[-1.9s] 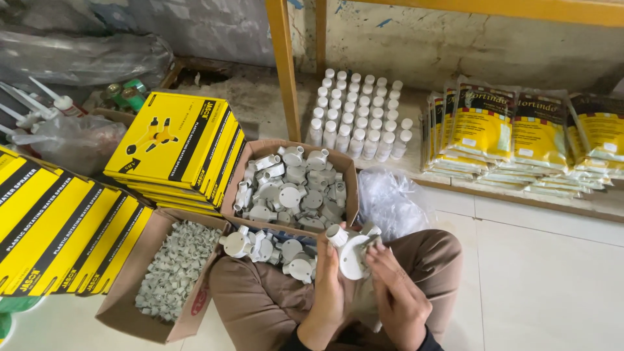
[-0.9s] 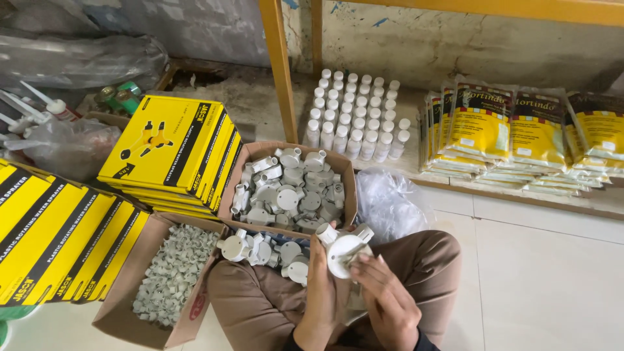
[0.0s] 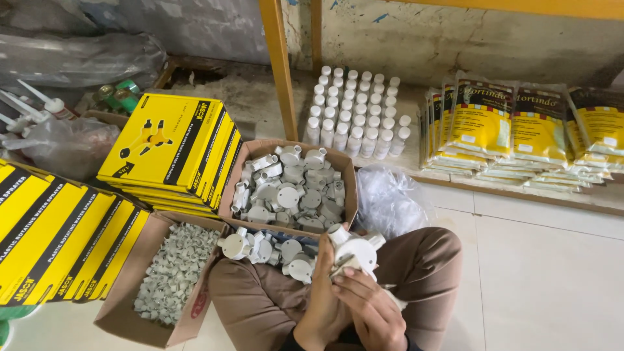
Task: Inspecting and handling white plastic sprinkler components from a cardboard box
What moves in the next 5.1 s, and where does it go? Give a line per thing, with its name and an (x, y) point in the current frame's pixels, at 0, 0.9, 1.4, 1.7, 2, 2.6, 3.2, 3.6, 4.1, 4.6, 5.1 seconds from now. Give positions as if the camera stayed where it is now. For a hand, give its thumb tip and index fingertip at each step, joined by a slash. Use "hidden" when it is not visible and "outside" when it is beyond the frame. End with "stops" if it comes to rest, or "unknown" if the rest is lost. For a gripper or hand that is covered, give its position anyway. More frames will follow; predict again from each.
white round plastic pipe fitting: (355, 253) (327, 246) (350, 249) (351, 246) (343, 244) (346, 244) (341, 244) (354, 269) (362, 270) (360, 264) (335, 254)
beige cleaning rag: (347, 266) (378, 283) (362, 293) (354, 272) (364, 252) (359, 260) (357, 259) (367, 252) (378, 284) (377, 284) (364, 275)
left hand: (328, 245)/(344, 230) (323, 244)/(318, 220) (332, 248)/(331, 218) (340, 254)/(346, 223) (331, 253)/(334, 222) (330, 252)/(337, 222) (332, 259)/(323, 222) (359, 282)/(352, 247) (362, 284)/(361, 239) (358, 284)/(356, 241) (335, 260)/(348, 239)
right hand: (345, 299)/(338, 285) (406, 263)/(405, 251) (375, 279)/(369, 272) (357, 281)/(350, 274) (366, 264)/(359, 256) (361, 275)/(364, 266) (359, 273)/(361, 268) (380, 261)/(370, 251) (404, 271)/(383, 262) (403, 279)/(382, 272) (378, 282)/(379, 280)

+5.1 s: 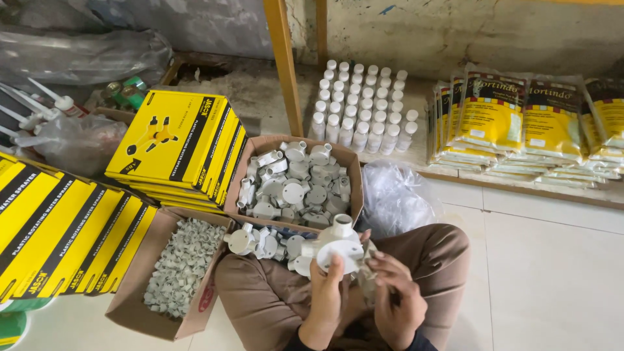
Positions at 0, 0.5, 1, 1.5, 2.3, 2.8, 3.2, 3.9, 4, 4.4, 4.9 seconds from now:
white round plastic pipe fitting: (338, 250) (338, 260) (330, 248) (347, 264) (365, 278) (368, 295) (363, 287) (346, 269) (342, 263) (338, 272) (350, 299)
beige cleaning rag: (368, 271) (359, 265) (347, 270) (366, 273) (392, 252) (388, 315) (375, 282) (371, 299) (368, 295) (378, 255) (352, 280)
left hand: (338, 256)/(351, 235) (332, 253)/(353, 242) (315, 246)/(350, 241) (339, 260)/(357, 244) (371, 287)/(363, 262) (355, 276)/(367, 276) (357, 273)/(368, 271) (365, 276)/(345, 252) (353, 274)/(327, 243) (332, 276)/(343, 245) (357, 264)/(362, 269)
right hand: (381, 278)/(382, 276) (362, 267)/(358, 263) (343, 293)/(342, 284) (371, 262)/(364, 264) (424, 270)/(417, 253) (407, 276)/(371, 258) (385, 265)/(367, 266) (387, 207)/(379, 221) (382, 210)/(374, 223) (414, 219)/(391, 209) (355, 255)/(341, 272)

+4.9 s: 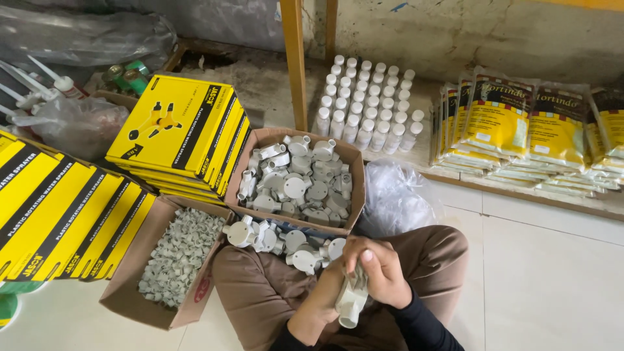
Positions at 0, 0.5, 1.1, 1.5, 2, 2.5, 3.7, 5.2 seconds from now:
white round plastic pipe fitting: (352, 295) (352, 293) (347, 264) (316, 261) (325, 251) (335, 258) (344, 266) (357, 269)
beige cleaning rag: (360, 276) (372, 275) (370, 242) (331, 247) (342, 244) (354, 243) (360, 266) (377, 251)
left hand: (360, 261)/(365, 266) (359, 259)/(366, 276) (318, 233)/(339, 243) (316, 216)/(323, 219) (327, 233)/(334, 220) (321, 244)/(342, 223) (362, 277)/(351, 240) (364, 288)/(360, 271)
right hand: (365, 251)/(348, 267) (384, 235)/(371, 258) (388, 217)/(373, 219) (339, 272)/(330, 253) (352, 257)/(348, 234) (359, 259)/(349, 243) (375, 270)/(359, 262) (390, 266)/(380, 251)

